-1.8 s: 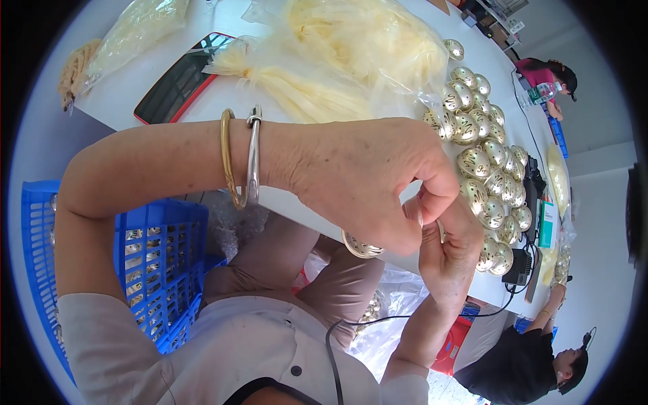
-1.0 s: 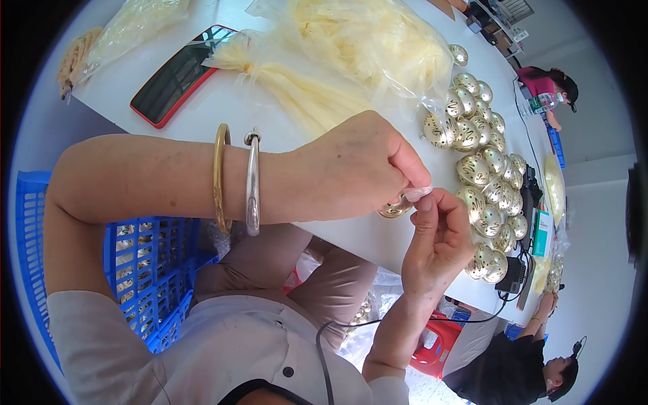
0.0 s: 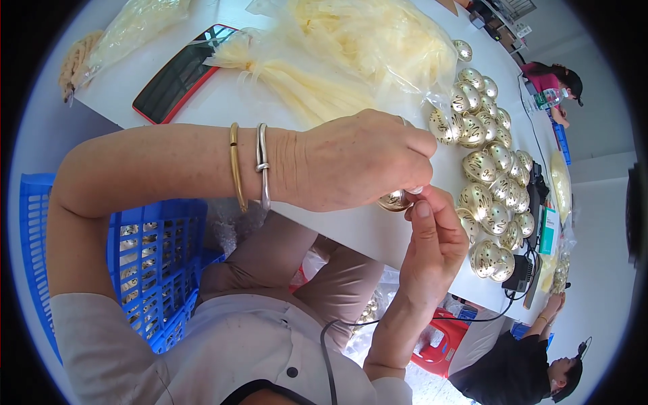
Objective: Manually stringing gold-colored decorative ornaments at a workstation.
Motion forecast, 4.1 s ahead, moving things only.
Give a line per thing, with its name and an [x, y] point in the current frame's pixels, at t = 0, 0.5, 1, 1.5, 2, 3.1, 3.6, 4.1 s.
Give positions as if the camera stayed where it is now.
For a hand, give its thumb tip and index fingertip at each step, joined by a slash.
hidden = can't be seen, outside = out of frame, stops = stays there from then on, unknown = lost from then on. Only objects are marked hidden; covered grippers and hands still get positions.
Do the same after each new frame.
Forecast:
gold ornament: [395, 199] [387, 196] [384, 198] [393, 240] [401, 289] hidden hidden hidden
sheer cream ribbon strip: [415, 190] [413, 182] [417, 169] [416, 184] [416, 235] hidden hidden hidden
left hand: [403, 182]/[411, 181] [411, 176]/[406, 171] [425, 160]/[414, 161] [429, 171]/[412, 174] [422, 231]/[403, 228] [363, 190]/[363, 177] [324, 124]/[349, 117] [340, 131]/[364, 116]
right hand: [420, 202]/[418, 185] [401, 192]/[416, 183] [415, 182]/[411, 177] [419, 197]/[415, 195] [420, 243]/[419, 236] [427, 311]/[428, 307] [401, 197]/[399, 186] [397, 176]/[403, 169]

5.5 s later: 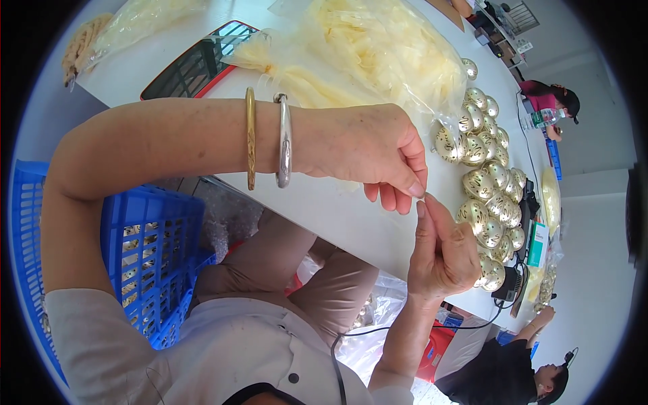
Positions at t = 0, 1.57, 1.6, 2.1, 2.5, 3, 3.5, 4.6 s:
gold ornament: hidden [450, 249] [449, 249] [450, 249] [450, 250] [449, 252] [447, 250] [439, 257]
sheer cream ribbon strip: [422, 199] [459, 286] [459, 287] [463, 289] [465, 284] [466, 281] [451, 257] [455, 251]
left hand: [420, 194]/[410, 201] [438, 266]/[459, 237] [439, 267]/[459, 237] [445, 267]/[458, 233] [447, 267]/[455, 234] [443, 270]/[451, 233] [437, 267]/[446, 236] [439, 250]/[452, 245]
right hand: [422, 210]/[436, 198] [452, 262]/[461, 267] [451, 262]/[460, 267] [459, 265]/[463, 267] [461, 262]/[464, 263] [455, 260]/[463, 258] [454, 258]/[464, 249] [456, 255]/[461, 254]

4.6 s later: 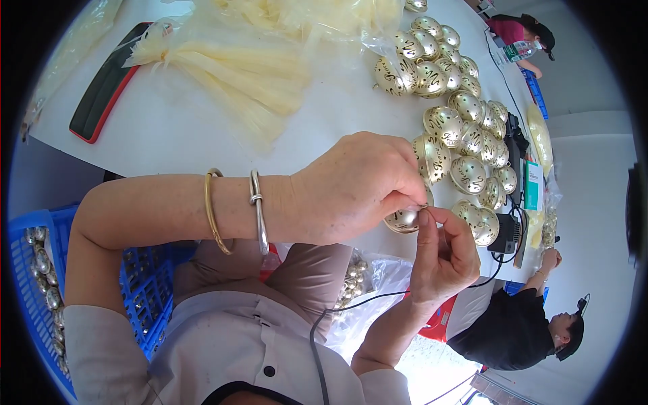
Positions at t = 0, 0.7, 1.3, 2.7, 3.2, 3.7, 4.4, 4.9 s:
gold ornament: [406, 216] [393, 202] [365, 189] [371, 186] [364, 194] [368, 184] [339, 235] [355, 177]
sheer cream ribbon strip: [423, 207] [483, 173] [489, 151] [489, 158] [474, 185] [500, 117] [405, 187] [386, 150]
left hand: [402, 209]/[417, 200] [472, 159]/[458, 168] [468, 198]/[454, 186] [457, 169]/[454, 154] [451, 187]/[431, 178] [370, 134]/[383, 130] [359, 204]/[350, 206] [390, 145]/[397, 160]
right hand: [427, 211]/[434, 209] [448, 177]/[455, 163] [480, 158]/[480, 147] [482, 166]/[504, 126] [471, 183]/[482, 145] [494, 131]/[495, 110] [397, 181]/[403, 175] [394, 166]/[413, 167]

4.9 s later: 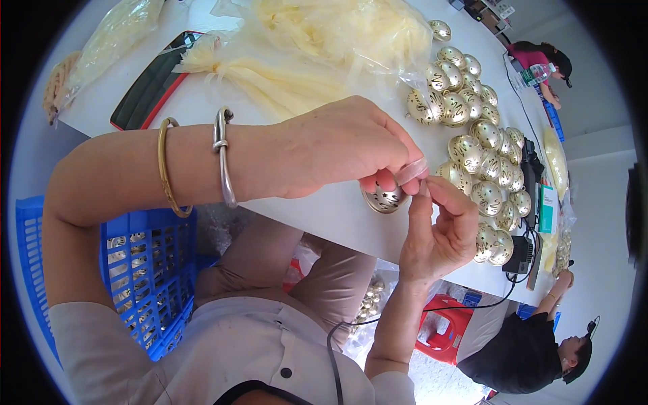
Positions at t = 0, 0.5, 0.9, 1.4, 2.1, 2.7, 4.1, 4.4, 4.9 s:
gold ornament: [385, 194] [386, 193] [394, 190] [389, 192] [380, 186] [394, 207] [418, 257] [434, 314] hidden
sheer cream ribbon strip: [412, 171] [410, 178] [412, 183] [413, 177] [418, 167] [417, 167] [441, 205] [441, 302] hidden
left hand: [416, 167]/[421, 181] [399, 173]/[418, 173] [402, 172]/[414, 172] [399, 169]/[410, 168] [403, 157]/[402, 152] [415, 169]/[403, 163] [425, 198]/[401, 191] [420, 245]/[425, 227] [311, 79]/[329, 81]
right hand: [419, 186]/[435, 187] [412, 188]/[442, 184] [412, 188]/[449, 177] [412, 184]/[461, 153] [402, 168]/[425, 149] [408, 178]/[410, 169] [428, 213]/[429, 206] [440, 290]/[436, 289] [429, 295]/[428, 289]

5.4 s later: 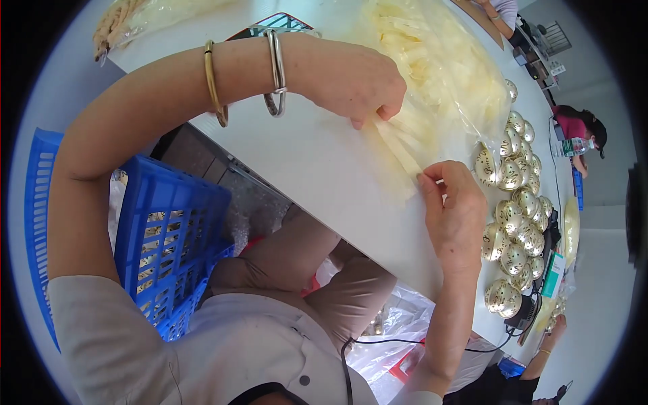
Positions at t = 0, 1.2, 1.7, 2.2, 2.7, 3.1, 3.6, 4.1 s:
sheer cream ribbon strip: [399, 149] [471, 280] [462, 275] [480, 260] [479, 272] [480, 262] [469, 265] [459, 268]
left hand: [356, 124]/[375, 112] [400, 157]/[421, 147] [448, 267]/[446, 253] [463, 264]/[452, 255] [487, 271]/[488, 249] [509, 250]/[491, 239] [474, 266]/[465, 258] [455, 260]/[469, 261]
right hand: [429, 180]/[433, 174] [475, 284]/[481, 285] [464, 277]/[467, 271] [475, 259]/[473, 237] [478, 268]/[460, 252] [507, 262]/[478, 237] [474, 274]/[464, 263] [459, 276]/[463, 268]

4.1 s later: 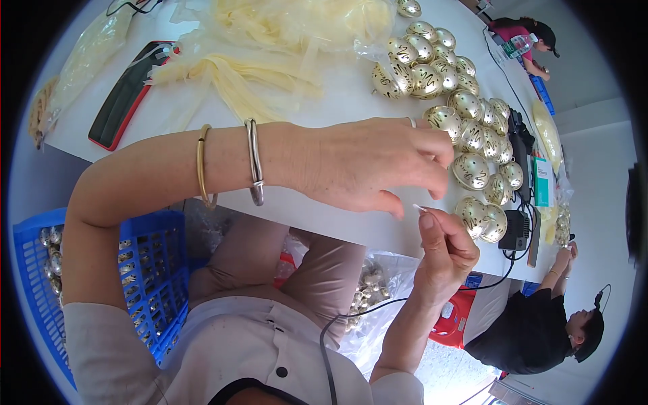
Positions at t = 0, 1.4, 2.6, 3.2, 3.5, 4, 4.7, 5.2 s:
gold ornament: hidden [388, 177] [390, 197] [382, 198] [381, 195] [379, 189] [377, 180] [382, 186]
sheer cream ribbon strip: [419, 209] [410, 175] [414, 189] [422, 186] [418, 188] [416, 179] [401, 184] [398, 182]
left hand: [408, 202]/[423, 197] [381, 204]/[395, 151] [382, 221]/[390, 170] [400, 204]/[421, 179] [396, 187]/[404, 184] [399, 180]/[398, 180] [374, 220]/[390, 159] [380, 225]/[390, 165]
right hand: [423, 218]/[425, 208] [406, 186]/[415, 174] [417, 189]/[417, 191] [426, 189]/[427, 189] [420, 189]/[429, 184] [412, 186]/[418, 179] [401, 187]/[410, 184] [396, 190]/[410, 177]

